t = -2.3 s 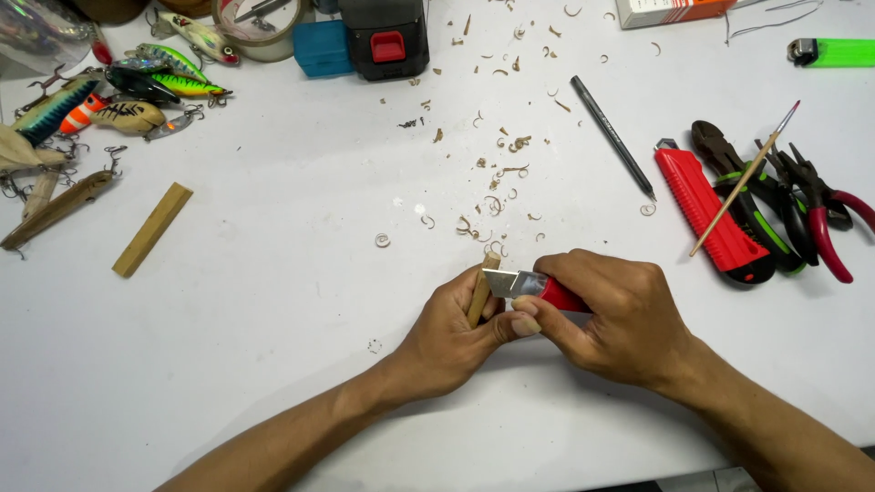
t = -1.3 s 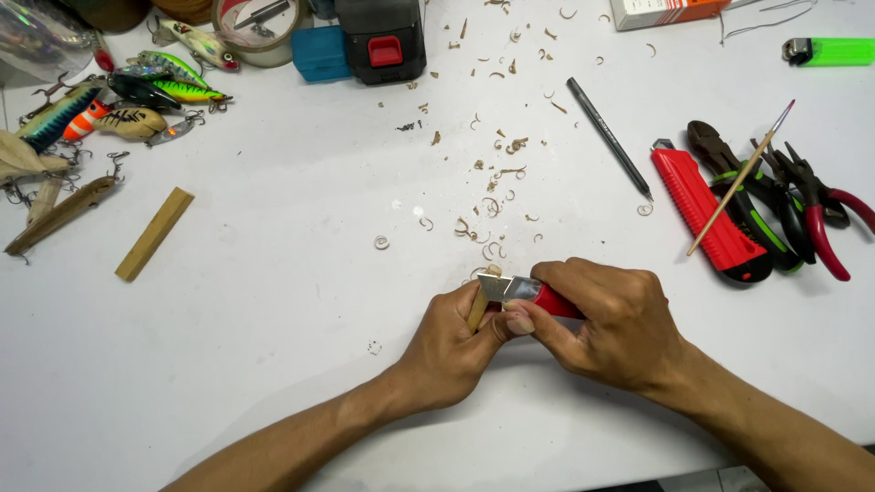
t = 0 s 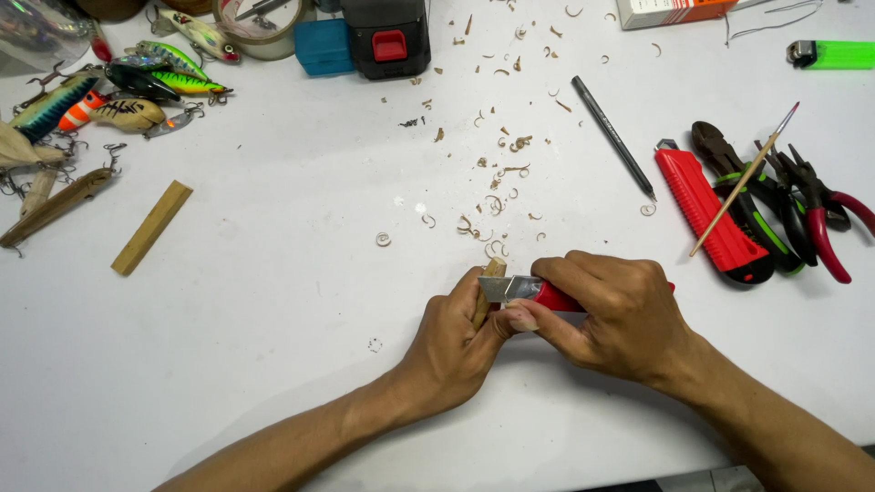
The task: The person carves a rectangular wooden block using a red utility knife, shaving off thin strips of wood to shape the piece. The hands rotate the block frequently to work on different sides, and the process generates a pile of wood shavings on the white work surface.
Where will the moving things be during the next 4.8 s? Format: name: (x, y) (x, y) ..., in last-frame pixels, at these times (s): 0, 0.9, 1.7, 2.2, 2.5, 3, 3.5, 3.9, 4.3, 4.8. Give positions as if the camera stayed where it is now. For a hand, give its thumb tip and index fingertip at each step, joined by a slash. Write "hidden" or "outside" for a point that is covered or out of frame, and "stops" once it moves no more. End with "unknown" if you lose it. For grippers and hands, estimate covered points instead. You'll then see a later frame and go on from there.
wooden block with carved tip: (485, 294) (481, 297) (486, 294) (482, 300) (489, 295) (479, 269) (473, 273) (456, 250) (432, 237) (432, 242)
red utility knife with silver blade holder: (550, 292) (550, 285) (550, 293) (549, 293) (574, 260) (587, 236) (578, 242) (587, 231) (574, 241) (570, 243)
left hand: (519, 306)/(501, 316) (518, 296)/(472, 325) (534, 317)/(502, 318) (522, 302)/(494, 325) (526, 297)/(470, 317) (482, 274)/(503, 255) (500, 277)/(486, 255) (484, 255)/(460, 236) (466, 225)/(426, 235) (464, 229)/(423, 237)
right hand: (515, 307)/(539, 281) (512, 298)/(555, 293) (525, 306)/(540, 279) (512, 306)/(541, 280) (547, 264)/(562, 252) (556, 254)/(580, 215) (556, 261)/(571, 221) (568, 252)/(583, 207) (561, 261)/(568, 213) (548, 270)/(564, 205)

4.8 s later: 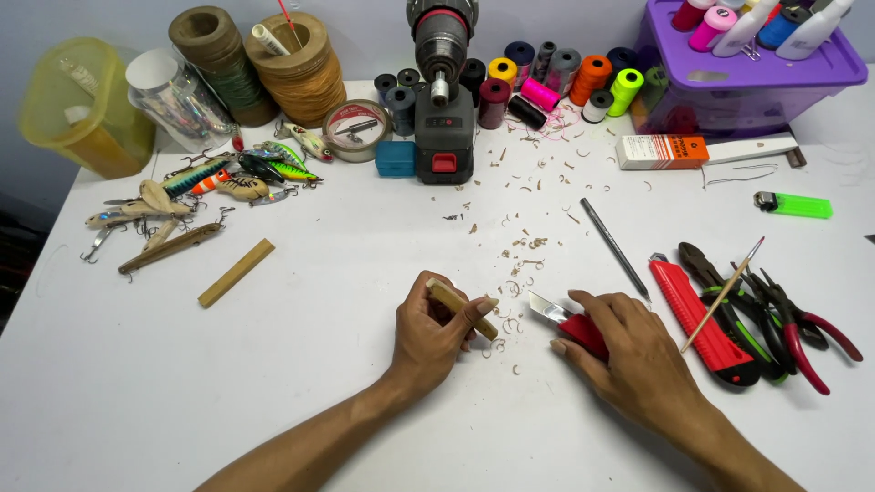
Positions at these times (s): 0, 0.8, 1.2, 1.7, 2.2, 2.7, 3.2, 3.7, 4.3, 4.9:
red utility knife with silver blade holder: (577, 328) (573, 329) (568, 326) (566, 333) (564, 335) (563, 335) (598, 306) (604, 306) (598, 308) (593, 314)
left hand: (489, 300)/(454, 305) (505, 315)/(468, 320) (488, 306)/(452, 332) (487, 318)/(476, 328) (491, 317)/(469, 332) (474, 300)/(481, 307) (478, 301)/(468, 316) (482, 304)/(477, 311) (477, 299)/(467, 317) (481, 309)/(464, 328)
right hand: (557, 349)/(573, 295) (562, 343)/(568, 305) (558, 339)/(564, 303) (552, 347)/(558, 305) (549, 350)/(559, 308) (550, 349)/(559, 309) (586, 320)/(599, 284) (589, 319)/(608, 285) (588, 326)/(600, 297) (580, 328)/(590, 300)

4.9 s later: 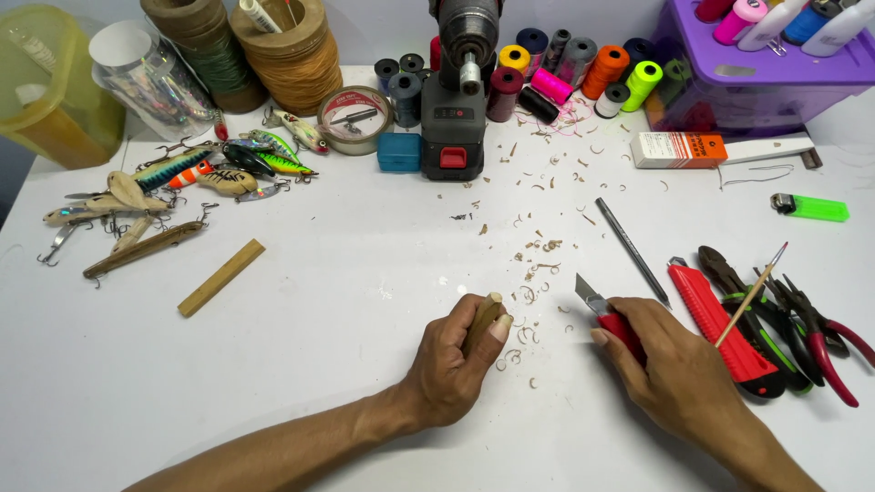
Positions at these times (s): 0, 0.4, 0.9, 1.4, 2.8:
wooden block with carved tip: (483, 325) (464, 314) (467, 316) (464, 316) (490, 316)
red utility knife with silver blade holder: (614, 323) (612, 320) (609, 320) (608, 321) (567, 327)
left hand: (503, 322)/(483, 343) (453, 281)/(486, 303) (444, 277)/(494, 304) (446, 273)/(475, 320) (534, 327)/(515, 317)
right hand: (600, 339)/(609, 308) (601, 337)/(606, 302) (598, 338)/(603, 304) (601, 337)/(601, 303) (546, 332)/(554, 311)

